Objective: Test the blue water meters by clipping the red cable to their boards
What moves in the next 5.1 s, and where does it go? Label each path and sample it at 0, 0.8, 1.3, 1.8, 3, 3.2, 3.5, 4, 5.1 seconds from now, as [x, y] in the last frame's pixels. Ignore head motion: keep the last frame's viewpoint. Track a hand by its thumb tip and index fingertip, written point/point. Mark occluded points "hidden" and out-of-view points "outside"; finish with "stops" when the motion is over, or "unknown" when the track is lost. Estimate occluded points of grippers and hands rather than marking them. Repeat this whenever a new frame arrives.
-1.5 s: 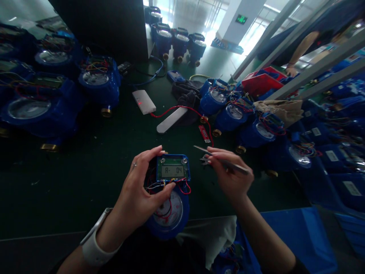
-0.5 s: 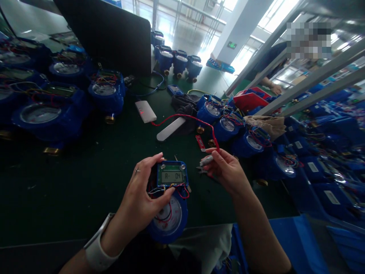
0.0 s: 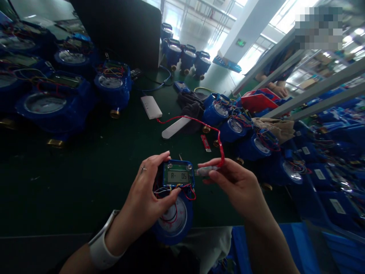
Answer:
red cable with grey test connector: [220, 139] [211, 140] [209, 140] [205, 139] [204, 136] [205, 137] [206, 137] [211, 138] [213, 141]
right hand: [207, 170]/[204, 165] [201, 183]/[198, 175] [198, 182]/[195, 176] [195, 180]/[193, 177] [197, 180]/[194, 177] [197, 180]/[194, 178] [196, 181]/[194, 177] [198, 183]/[195, 177] [199, 180]/[195, 175]

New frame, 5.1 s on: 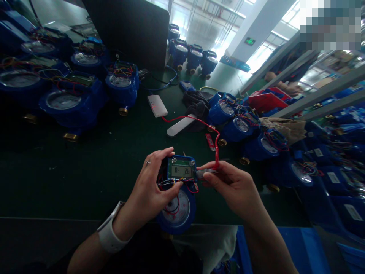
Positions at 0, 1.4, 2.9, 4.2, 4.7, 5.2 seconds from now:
red cable with grey test connector: [218, 137] [210, 134] [209, 132] [215, 132] stops

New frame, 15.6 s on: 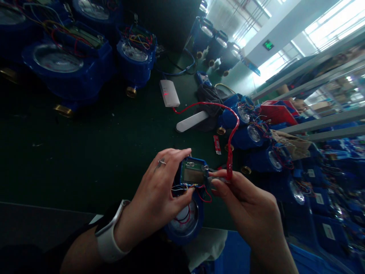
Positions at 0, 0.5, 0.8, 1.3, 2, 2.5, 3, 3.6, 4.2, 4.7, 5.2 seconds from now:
red cable with grey test connector: [233, 133] [232, 129] [232, 128] [256, 138] [296, 148] [277, 143] [269, 138] [242, 137] [242, 136] stops
left hand: [189, 181]/[192, 152] [187, 182]/[193, 153] [187, 182]/[194, 152] [184, 181]/[193, 153] [290, 192]/[219, 180] [277, 192]/[208, 187] [157, 138]/[155, 135] [194, 182]/[188, 147] [187, 185]/[190, 155] stops
right hand: [215, 182]/[213, 177] [213, 184]/[212, 176] [213, 182]/[210, 175] [238, 178]/[226, 172] [294, 192]/[238, 168] [267, 190]/[220, 162] [257, 172]/[228, 158] [221, 180]/[217, 177] [218, 181]/[217, 176] [217, 180]/[214, 175] [216, 181]/[214, 174]

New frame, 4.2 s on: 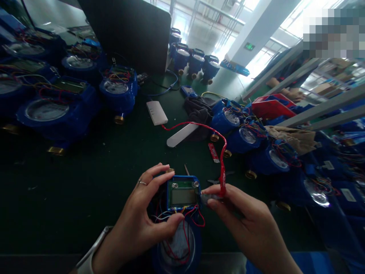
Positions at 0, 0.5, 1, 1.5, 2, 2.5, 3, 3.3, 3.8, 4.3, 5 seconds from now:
right hand: [210, 199]/[205, 195] [208, 198]/[203, 194] [208, 200]/[204, 192] [210, 204]/[205, 194] [208, 201]/[202, 192] [199, 196]/[202, 182] [209, 201]/[202, 192] [208, 200]/[201, 193] [214, 198]/[207, 190] [212, 202]/[206, 194] [211, 200]/[204, 192]

